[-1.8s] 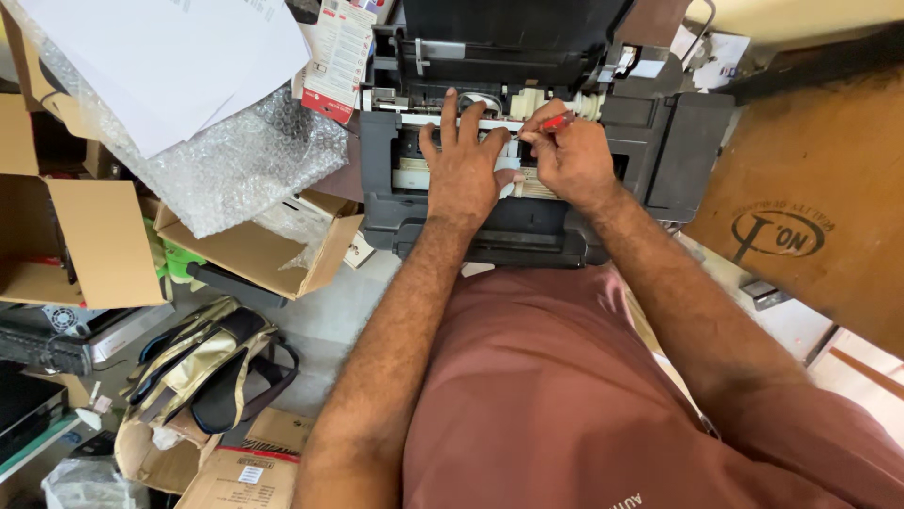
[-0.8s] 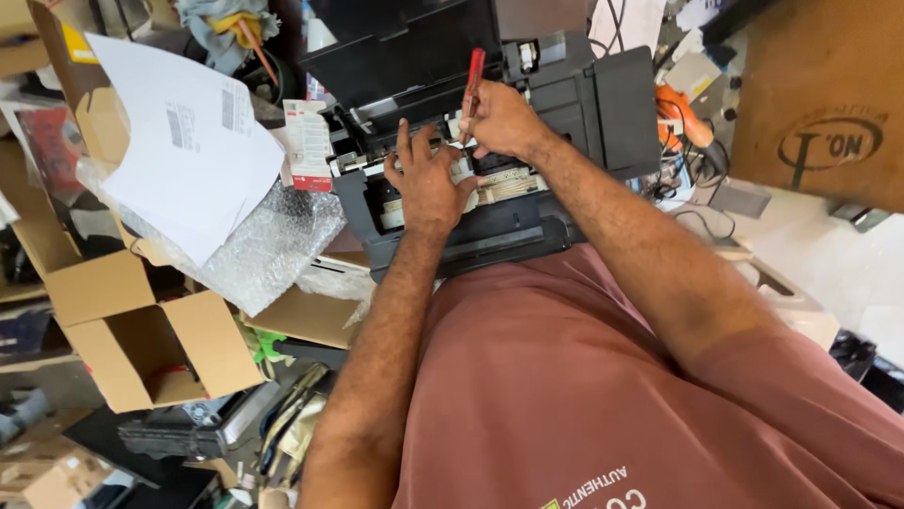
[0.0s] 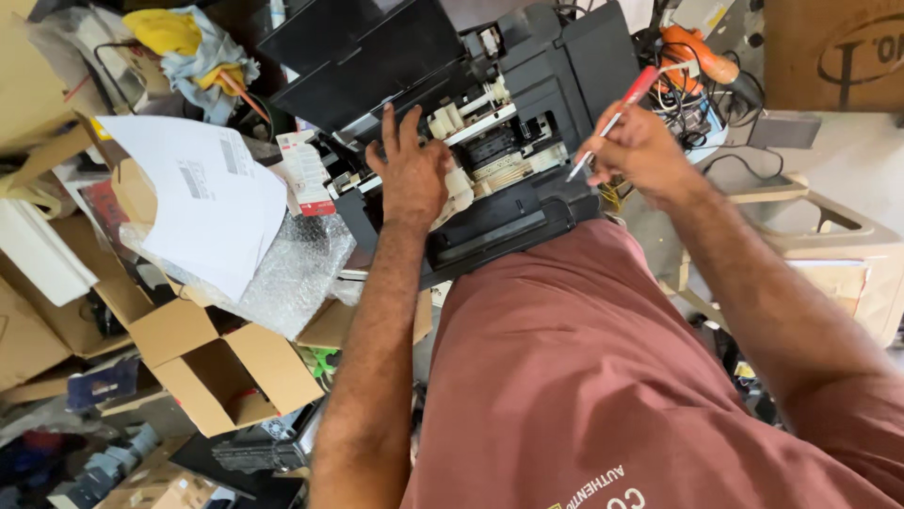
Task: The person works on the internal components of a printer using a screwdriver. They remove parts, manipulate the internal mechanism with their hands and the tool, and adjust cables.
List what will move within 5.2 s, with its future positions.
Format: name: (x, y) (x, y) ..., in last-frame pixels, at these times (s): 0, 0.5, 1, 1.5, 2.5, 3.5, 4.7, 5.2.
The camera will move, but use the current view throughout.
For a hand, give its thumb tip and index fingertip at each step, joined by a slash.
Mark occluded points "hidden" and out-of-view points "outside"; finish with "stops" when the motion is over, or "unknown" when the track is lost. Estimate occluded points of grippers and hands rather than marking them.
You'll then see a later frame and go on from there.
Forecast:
red-handled screwdriver: (617, 116) (633, 138) (508, 213) (419, 329) (347, 220) (330, 219) stops
left hand: (443, 169)/(444, 163) (397, 226)/(381, 215) (422, 337)/(415, 329) (435, 370)/(442, 364) (367, 250)/(376, 258) (417, 221)/(366, 214) (413, 214)/(366, 207) (418, 207)/(371, 201)
right hand: (589, 142)/(597, 134) (605, 157)/(612, 153) (501, 230)/(502, 222) (430, 344)/(431, 340) (613, 269)/(617, 254) (448, 190)/(431, 159) (565, 143)/(560, 173) (528, 175)/(543, 186)

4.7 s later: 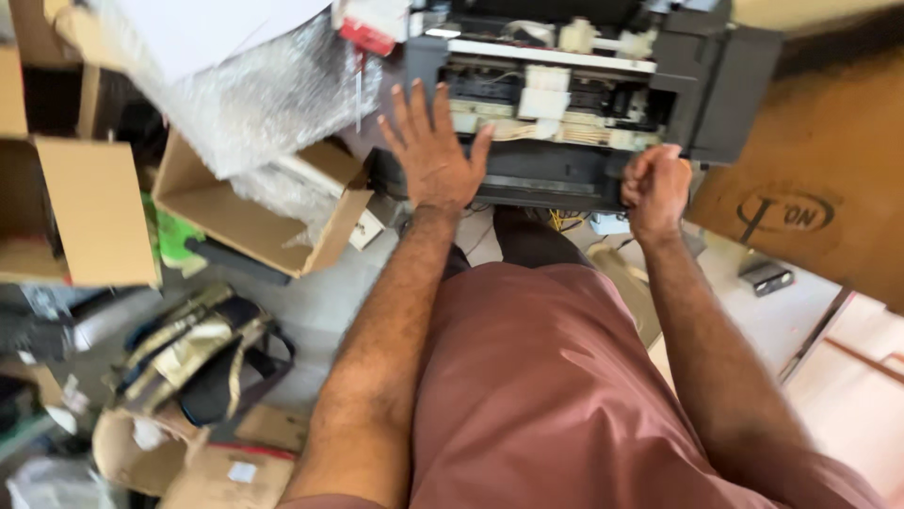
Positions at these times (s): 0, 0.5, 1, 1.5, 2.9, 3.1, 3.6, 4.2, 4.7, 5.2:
red-handled screwdriver: (360, 71) (360, 71) hidden hidden (355, 64) (298, 135) (315, 256) (521, 243) (527, 74) (553, 66)
left hand: (489, 126)/(436, 84) (494, 121)/(449, 81) (485, 125)/(446, 87) (485, 116)/(439, 74) (346, 123)/(344, 123) (313, 191)/(313, 187) (320, 295)/(322, 292) (443, 280)/(437, 276) (364, 376)/(357, 378) (424, 410)/(425, 410)
right hand: (677, 149)/(644, 175) (628, 158)/(625, 178) (625, 165)/(625, 182) (630, 160)/(626, 184) (621, 153)/(626, 176) (625, 140)/(624, 169) (638, 118)/(626, 155) (518, 234)/(506, 243) (541, 83)/(529, 59) (537, 70)/(531, 55)

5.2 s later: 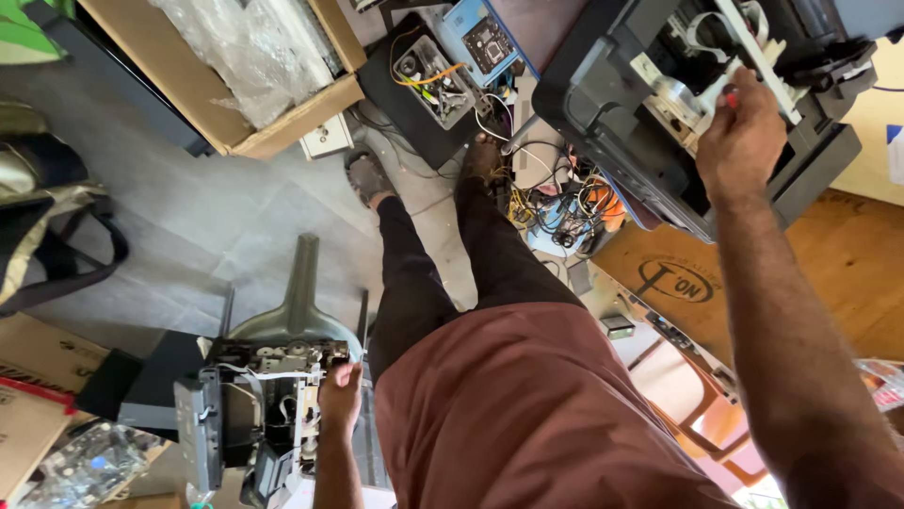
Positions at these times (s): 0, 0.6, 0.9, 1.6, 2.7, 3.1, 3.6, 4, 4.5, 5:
red-handled screwdriver: (730, 99) (752, 97) (747, 95) (623, 276) (666, 218) (677, 215) (687, 264) (683, 255) (662, 178) (660, 179)
left hand: (360, 363)/(355, 362) (341, 348)/(338, 350) (342, 330)/(337, 332) (491, 257)/(483, 233) (613, 142)/(645, 90) (608, 143)/(642, 91) (610, 144)/(647, 93) (611, 136)/(642, 104) (610, 137)/(634, 99) (608, 139)/(627, 96)
right hand: (731, 95)/(737, 79) (733, 97)/(728, 82) (726, 90)/(721, 102) (618, 247)/(602, 234) (674, 193)/(670, 185) (681, 190)/(681, 183) (682, 236)/(685, 229) (677, 226)/(688, 216) (674, 154)/(670, 155) (669, 154)/(668, 157)

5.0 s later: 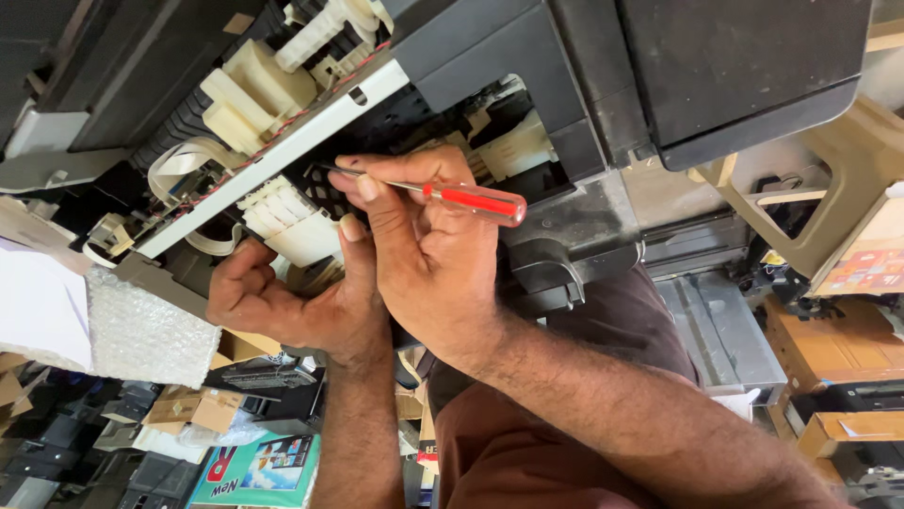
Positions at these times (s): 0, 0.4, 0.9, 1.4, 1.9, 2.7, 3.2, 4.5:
red-handled screwdriver: (428, 191) (438, 191) (444, 172) (417, 199) (436, 181) (430, 182) (417, 195) (504, 347)
left hand: (351, 221)/(258, 256) (353, 222)/(257, 256) (352, 224)/(260, 259) (347, 224)/(261, 259) (339, 220)/(231, 255) (337, 228)/(235, 262) (342, 222)/(242, 256) (358, 195)/(263, 239)
right hand: (367, 189)/(378, 180) (369, 189)/(381, 171) (369, 180)/(376, 166) (349, 204)/(363, 189) (377, 179)/(384, 168) (370, 176)/(376, 162) (354, 183)/(362, 181) (435, 278)/(434, 282)

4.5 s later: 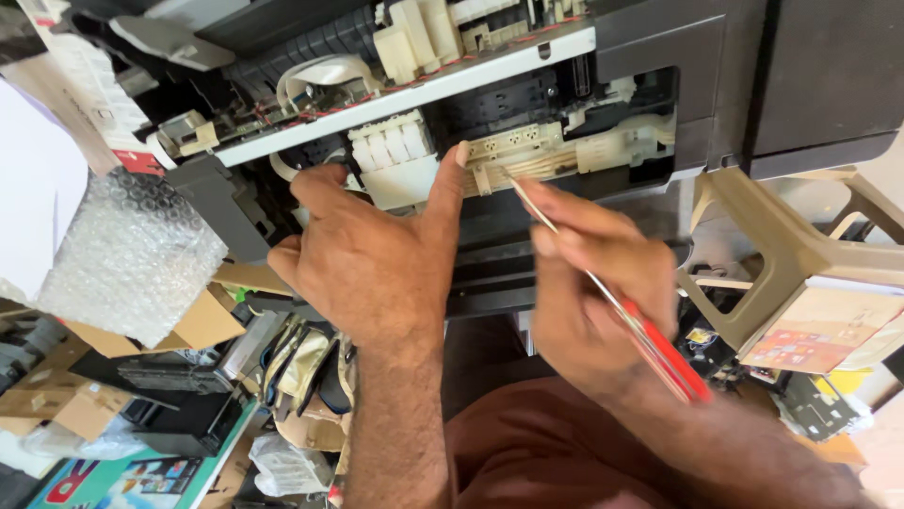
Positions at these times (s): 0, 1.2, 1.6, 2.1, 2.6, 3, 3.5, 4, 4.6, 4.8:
red-handled screwdriver: (619, 304) (634, 347) (618, 289) (553, 314) (564, 314) (533, 317) (487, 324) (433, 313) (389, 313) (380, 314)
left hand: (457, 155)/(344, 177) (452, 247)/(369, 217) (402, 249)/(357, 212) (361, 243)/(337, 213) (330, 241)/(321, 213) (318, 219)/(318, 212) (307, 219)/(308, 215) (331, 208)/(324, 204) (328, 202)/(322, 203) (323, 205)/(322, 206)
right hand: (543, 239)/(568, 232) (581, 271)/(591, 273) (572, 221)/(598, 229) (512, 243)/(546, 228) (534, 245)/(565, 222) (513, 238)/(541, 213) (480, 226)/(497, 199) (445, 232)/(455, 208) (411, 212)/(409, 189) (405, 210)/(403, 187)

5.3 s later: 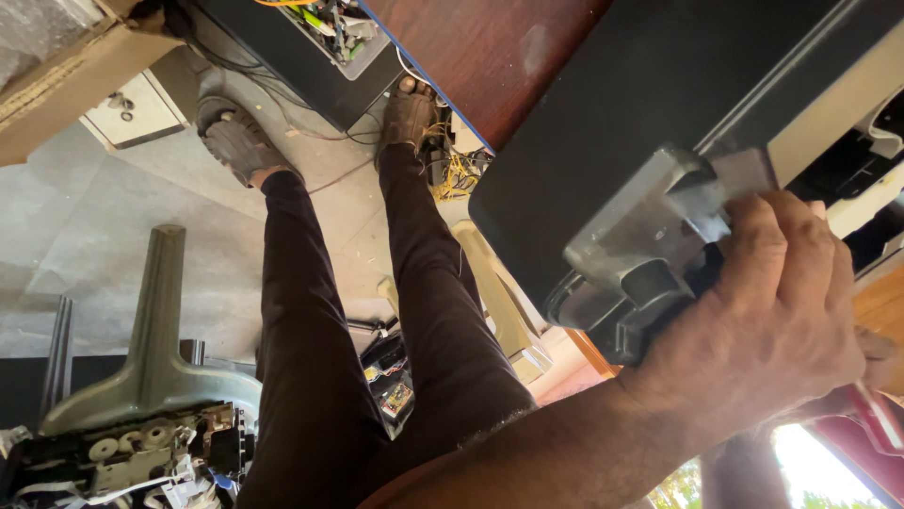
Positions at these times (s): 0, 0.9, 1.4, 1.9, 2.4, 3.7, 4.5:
red-handled screwdriver: (867, 406) (892, 145) (895, 137) (845, 159) (831, 152) (727, 328) (712, 315)
left hand: (791, 254)/(768, 237) (782, 290)/(774, 243) (782, 285)/(770, 244) (799, 286)/(778, 248) (780, 274)/(765, 247) (709, 321)/(778, 274) (684, 313)/(792, 283)
right hand: (727, 274)/(774, 268) (691, 245)/(727, 229) (761, 178)/(805, 148) (751, 188)/(787, 159) (759, 167)/(794, 133) (738, 294)/(730, 289) (745, 299)/(739, 270)

